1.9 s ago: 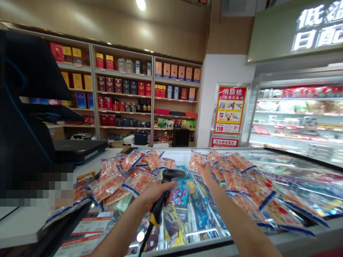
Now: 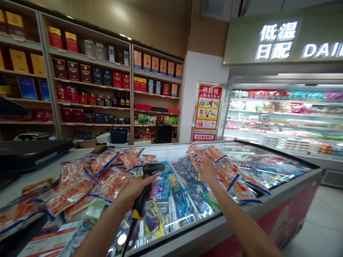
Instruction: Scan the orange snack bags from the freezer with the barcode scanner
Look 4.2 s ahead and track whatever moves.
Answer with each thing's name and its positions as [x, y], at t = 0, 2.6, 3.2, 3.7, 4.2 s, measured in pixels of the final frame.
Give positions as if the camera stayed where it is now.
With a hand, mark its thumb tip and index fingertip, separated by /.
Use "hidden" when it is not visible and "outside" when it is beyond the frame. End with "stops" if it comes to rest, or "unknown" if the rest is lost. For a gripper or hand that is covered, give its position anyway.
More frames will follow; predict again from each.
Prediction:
black and yellow barcode scanner: [146, 184] [127, 177] [151, 179] [145, 180] [146, 181]
orange snack bag: [203, 161] [146, 163] [145, 161] stops
orange snack bag: [215, 193] [215, 193] [214, 189] [179, 177] [180, 159]
left hand: [157, 175]/[152, 185] [137, 165]/[134, 176] [161, 171]/[158, 182] [154, 171]/[150, 182] [158, 173]/[154, 183]
right hand: [197, 166]/[203, 159] [152, 159]/[156, 157] [208, 193]/[213, 182] [180, 169]/[182, 170] [183, 158]/[184, 157]

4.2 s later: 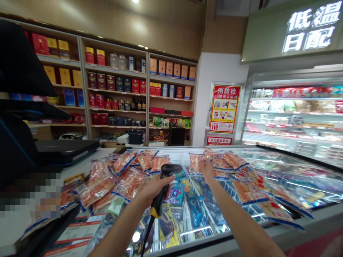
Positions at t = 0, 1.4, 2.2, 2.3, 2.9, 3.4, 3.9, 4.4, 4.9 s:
black and yellow barcode scanner: [163, 184] [147, 179] [166, 182] [165, 182] [164, 183] [167, 181] [156, 177] [142, 178] [145, 177]
orange snack bag: [197, 163] [160, 167] [155, 167] [155, 167] [155, 167] [155, 167] hidden hidden hidden
orange snack bag: [221, 172] [221, 172] [209, 173] [208, 172] [198, 165] [189, 165] [180, 169] [165, 162] [164, 163]
left hand: [175, 176]/[170, 186] [158, 168]/[154, 180] [176, 175]/[172, 186] [176, 175]/[171, 186] [176, 175]/[170, 186] [177, 172]/[174, 179] [167, 167]/[163, 178] [152, 168]/[149, 179] [156, 168]/[152, 178]
right hand: [199, 162]/[200, 161] [163, 165]/[169, 159] [208, 177]/[208, 177] [210, 174]/[211, 177] [202, 172]/[202, 172] [198, 169]/[197, 167] [190, 168]/[190, 168] [173, 164]/[176, 158] [171, 160]/[170, 157]

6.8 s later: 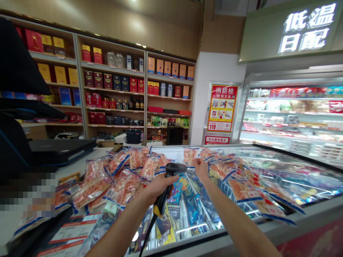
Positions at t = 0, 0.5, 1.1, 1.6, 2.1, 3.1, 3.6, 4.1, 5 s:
black and yellow barcode scanner: [167, 183] [151, 178] [166, 182] [178, 181] [172, 179] [158, 175] [173, 180] [197, 190] [178, 181]
orange snack bag: [190, 157] [170, 174] [169, 173] [169, 172] hidden hidden hidden hidden hidden
orange snack bag: [222, 170] [222, 170] [222, 170] [219, 169] [199, 166] [178, 168] hidden hidden hidden
orange snack bag: [244, 190] [244, 190] [244, 190] [244, 190] [244, 190] [244, 190] [244, 190] [243, 189] [202, 170]
left hand: [178, 175]/[174, 185] [164, 170]/[158, 179] [177, 174]/[173, 184] [189, 174]/[184, 184] [185, 171]/[180, 182] [170, 167]/[164, 176] [185, 172]/[180, 183] [209, 184]/[205, 193] [191, 172]/[185, 180]
right hand: [194, 161]/[195, 161] [174, 178]/[173, 177] [197, 168]/[197, 167] [220, 167]/[224, 168] [203, 168]/[202, 168] [187, 166]/[185, 165] [194, 165]/[194, 163] [244, 181]/[251, 179] [208, 169]/[206, 168]

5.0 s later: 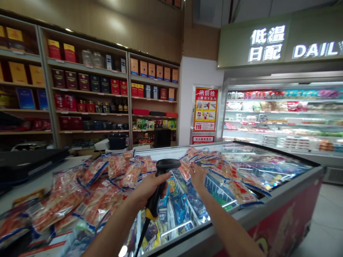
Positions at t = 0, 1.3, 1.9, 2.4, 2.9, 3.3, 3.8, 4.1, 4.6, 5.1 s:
black and yellow barcode scanner: [159, 183] [144, 182] [169, 183] [164, 184] [144, 187] [149, 188] [150, 181] [146, 179] [113, 182] [123, 184]
orange snack bag: [185, 170] [160, 174] hidden hidden hidden hidden hidden hidden hidden hidden
orange snack bag: [244, 193] [244, 193] [239, 187] [197, 184] [189, 171] [183, 162] [181, 165] [180, 162] [154, 160] [147, 162]
left hand: [171, 173]/[166, 181] [156, 172]/[152, 180] [180, 175]/[175, 183] [175, 175]/[170, 184] [158, 177]/[153, 185] [160, 178]/[156, 189] [161, 170]/[158, 180] [156, 168]/[153, 176] [126, 169]/[123, 178] [137, 171]/[133, 181]
right hand: [192, 168]/[190, 167] [171, 167]/[175, 162] [233, 176]/[242, 175] [201, 176]/[206, 171] unknown

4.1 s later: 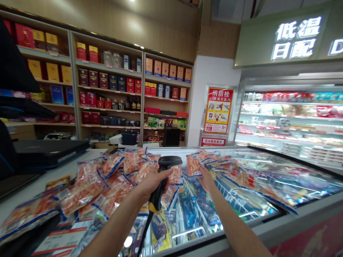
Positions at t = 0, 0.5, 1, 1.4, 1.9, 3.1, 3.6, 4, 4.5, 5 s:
black and yellow barcode scanner: [162, 178] [131, 178] [141, 181] [175, 180] [184, 182] [160, 187] [164, 192] [155, 186] [114, 189] [114, 188]
orange snack bag: [193, 164] [167, 160] [160, 161] [161, 161] [161, 161] [161, 161] [161, 161] [161, 161] hidden hidden
orange snack bag: hidden [242, 177] [242, 177] [242, 177] [224, 170] hidden hidden hidden [160, 160] [153, 161]
left hand: [173, 169]/[168, 177] [144, 167]/[140, 175] [154, 170]/[149, 179] [184, 171]/[181, 180] [194, 175]/[190, 185] [173, 175]/[167, 185] [178, 181]/[173, 191] [168, 176]/[163, 186] [130, 176]/[125, 190] [130, 176]/[125, 188]
right hand: [200, 167]/[196, 165] [174, 155]/[175, 151] [158, 169]/[157, 161] [214, 171]/[216, 164] [226, 179]/[232, 171] unknown

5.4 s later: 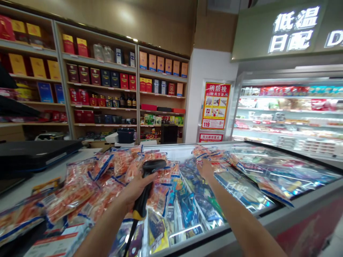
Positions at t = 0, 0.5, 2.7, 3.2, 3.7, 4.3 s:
black and yellow barcode scanner: [146, 183] [155, 184] [121, 190] [170, 178] [181, 171] [177, 178]
orange snack bag: [217, 166] [214, 164] hidden [155, 160] stops
orange snack bag: [200, 151] [200, 151] [200, 151] [200, 151] [203, 155] [215, 176]
left hand: [158, 173]/[154, 182] [166, 173]/[162, 185] [136, 175]/[132, 186] [180, 170]/[176, 178] [188, 168]/[184, 176] [186, 172]/[181, 182]
right hand: [198, 164]/[201, 158] [208, 163]/[207, 160] unknown

